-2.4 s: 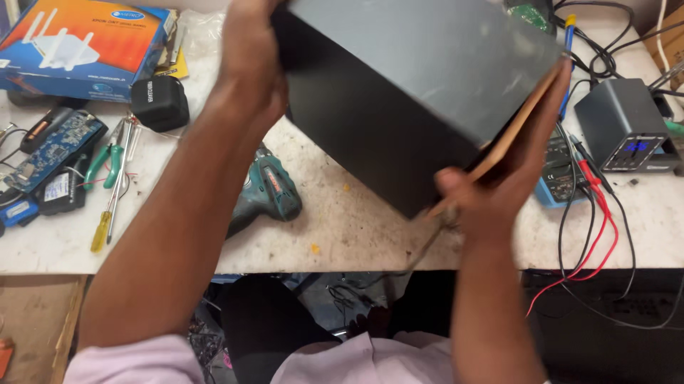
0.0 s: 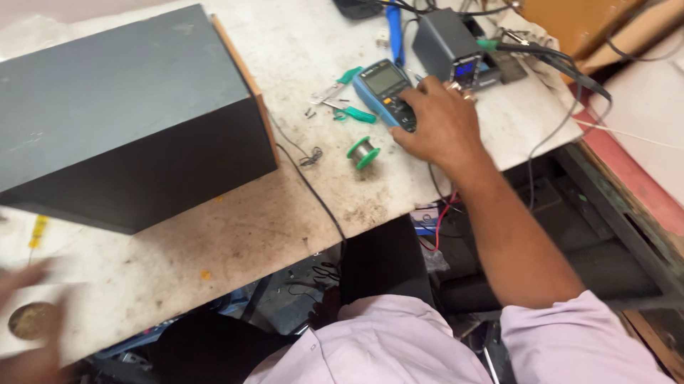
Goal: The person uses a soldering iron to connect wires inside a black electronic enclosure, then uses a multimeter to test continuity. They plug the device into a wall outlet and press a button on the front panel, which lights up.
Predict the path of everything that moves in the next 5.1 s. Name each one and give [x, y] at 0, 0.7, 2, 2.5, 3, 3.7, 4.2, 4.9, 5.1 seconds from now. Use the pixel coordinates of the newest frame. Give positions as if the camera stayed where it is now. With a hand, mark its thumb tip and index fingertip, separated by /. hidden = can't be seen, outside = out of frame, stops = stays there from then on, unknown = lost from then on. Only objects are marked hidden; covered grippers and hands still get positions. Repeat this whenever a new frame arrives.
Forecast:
blue multimeter: [389, 96] [440, 64] hidden hidden hidden [414, 178] [444, 144] [476, 104] [536, 126]
green solder spool: [363, 154] [368, 153] [277, 86] stops
red test probe: [444, 113] [444, 113] [449, 101] [350, 177] [117, 305] [241, 283] [283, 226] [364, 160] [377, 144]
black test probe: hidden hidden [468, 89] [372, 174] [139, 306] [225, 271] [285, 246] [388, 157] [399, 142]
right hand: [391, 131]/[409, 88] [418, 104]/[450, 41] unknown

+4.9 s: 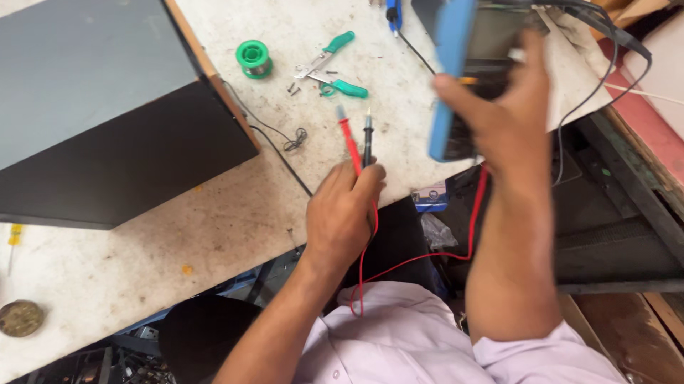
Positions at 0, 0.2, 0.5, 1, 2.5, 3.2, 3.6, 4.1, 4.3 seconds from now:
blue multimeter: [479, 75] [554, 101] [425, 123] [335, 94] [327, 97] stops
red test probe: [351, 144] [367, 124] [283, 81] [250, 190] [265, 195] [263, 196] [259, 198] [254, 212] [244, 258]
black test probe: [368, 147] [379, 131] [306, 78] [274, 188] [281, 191] [278, 190] [277, 194] [272, 204] [268, 250]
black power cord with plug: [291, 171] [291, 171] [291, 171] [291, 171] [291, 171] [291, 171] [291, 171] [332, 231] [334, 238]
left hand: [375, 190]/[375, 179] [381, 166]/[384, 158] [328, 114]/[333, 100] [286, 213]/[291, 207] [290, 218]/[294, 208] [289, 217]/[291, 209] [289, 221]/[292, 211] [300, 234]/[287, 224] [302, 279]/[289, 263]
right hand: [435, 87]/[494, 27] [510, 109]/[579, 46] [388, 136]/[441, 74] [328, 98]/[360, 51] [331, 101]/[346, 103] [320, 92]/[355, 79] [324, 80]/[363, 74] [335, 244]/[339, 223] [336, 251]/[323, 259]

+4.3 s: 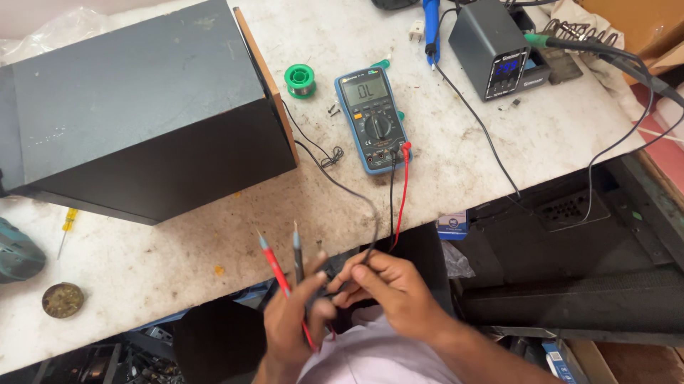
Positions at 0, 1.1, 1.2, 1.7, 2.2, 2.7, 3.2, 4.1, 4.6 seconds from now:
red test probe: [275, 267] [207, 292] [200, 279] [194, 271] [279, 276] [208, 283] [322, 309] [239, 230] [242, 232]
black test probe: [298, 261] [239, 290] [239, 271] [232, 268] [321, 283] [255, 272] [363, 293] [268, 220] [271, 223]
black power cord with plug: [366, 256] [490, 196] [342, 281] [418, 260] [452, 320] [349, 271] [384, 209] [375, 138] [376, 136]
left hand: [329, 294]/[318, 276] [269, 336]/[257, 332] [277, 316]/[269, 309] [260, 316]/[249, 303] [340, 351]/[332, 329] [268, 325]/[274, 301] [372, 311]/[374, 305] [288, 243]/[288, 235] [289, 246]/[292, 237]
right hand: [363, 270]/[349, 276] [523, 215]/[532, 203] [520, 227]/[531, 203] [585, 200]/[582, 195] [508, 273]/[504, 258] [587, 205]/[595, 187] [404, 226]/[384, 206] [356, 148]/[354, 118] [355, 148]/[356, 120]

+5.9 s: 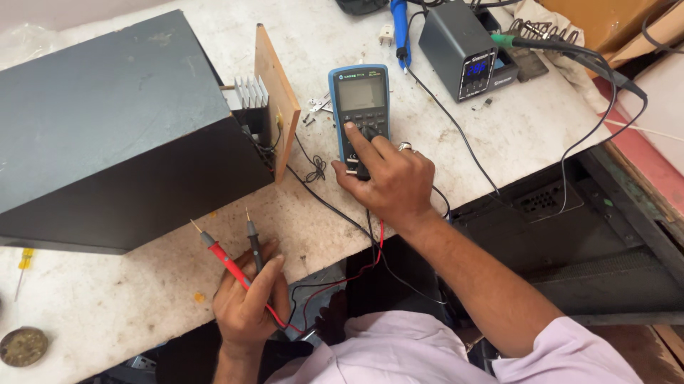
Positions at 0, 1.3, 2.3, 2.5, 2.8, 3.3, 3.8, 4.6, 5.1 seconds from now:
red test probe: [227, 259] [267, 261] [199, 291] [335, 262] [329, 252] [334, 250] [278, 207] [282, 176] [282, 177]
black test probe: [255, 247] [316, 253] [321, 242] [312, 246] [309, 247] [308, 246] [308, 226] hidden hidden
black power cord with plug: [361, 166] [364, 190] [368, 205] [361, 211] [356, 215] [354, 217] [341, 195] [319, 179] [317, 182]
left hand: [273, 266]/[278, 257] [316, 290]/[309, 264] [272, 359]/[233, 288] [350, 324]/[327, 283] [345, 304]/[331, 271] [340, 294]/[330, 266] [290, 237]/[281, 212] [300, 203]/[288, 180] [301, 203]/[287, 179]
right hand: [337, 164]/[350, 125] [349, 201]/[340, 196] [343, 212]/[346, 212] [335, 215]/[341, 213] [336, 218]/[339, 214] [329, 221]/[333, 215] [320, 196]/[328, 194] [300, 181]/[303, 179] [297, 184]/[298, 183]

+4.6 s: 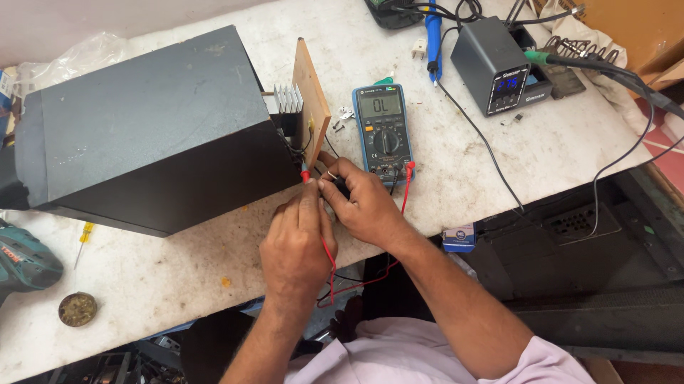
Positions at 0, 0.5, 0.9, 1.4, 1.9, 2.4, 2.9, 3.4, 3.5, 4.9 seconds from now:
red test probe: [306, 178] [305, 179] [301, 197] [306, 206] [300, 201] [310, 196] [308, 174] [306, 173] [306, 173] [298, 195]
black test probe: hidden hidden [323, 206] [325, 210] [320, 222] [319, 201] hidden hidden hidden [317, 208]
black power cord with plug: [340, 183] [338, 186] [347, 185] [345, 187] [351, 192] [343, 180] [341, 181] [340, 183] stops
left hand: [320, 204]/[311, 182] [321, 204]/[310, 181] [320, 223]/[316, 204] [320, 230]/[324, 217] [315, 231]/[302, 204] [315, 219]/[307, 187] [319, 199]/[307, 174] [318, 200]/[304, 173] [317, 199]/[303, 173] [313, 217]/[312, 203]
right hand: [322, 184]/[325, 183] [319, 187]/[320, 186] [327, 185]/[331, 190] [343, 189]/[328, 179] [333, 199]/[332, 193] [326, 183]/[327, 183] [324, 187]/[327, 185] [322, 188]/[324, 186] stops

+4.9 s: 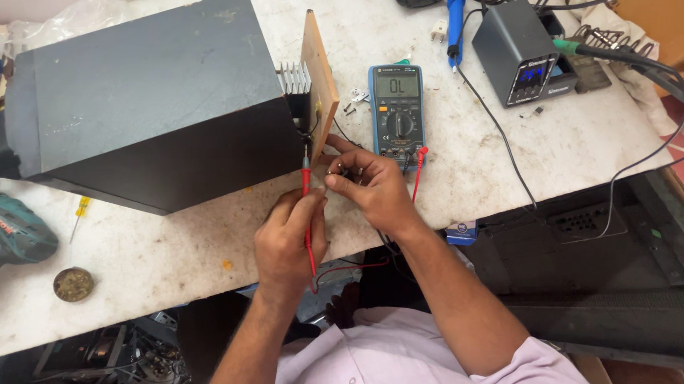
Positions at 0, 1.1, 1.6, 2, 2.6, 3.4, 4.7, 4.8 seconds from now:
red test probe: [306, 181] [313, 162] [312, 160] [311, 154] [305, 201] [307, 198] [318, 188] [319, 189]
left hand: [320, 204]/[319, 190] [322, 183]/[310, 160] [324, 180]/[309, 159] [326, 171]/[311, 165] [318, 218]/[319, 198] [318, 218]/[312, 190] [324, 178]/[305, 150] [324, 177]/[304, 148]

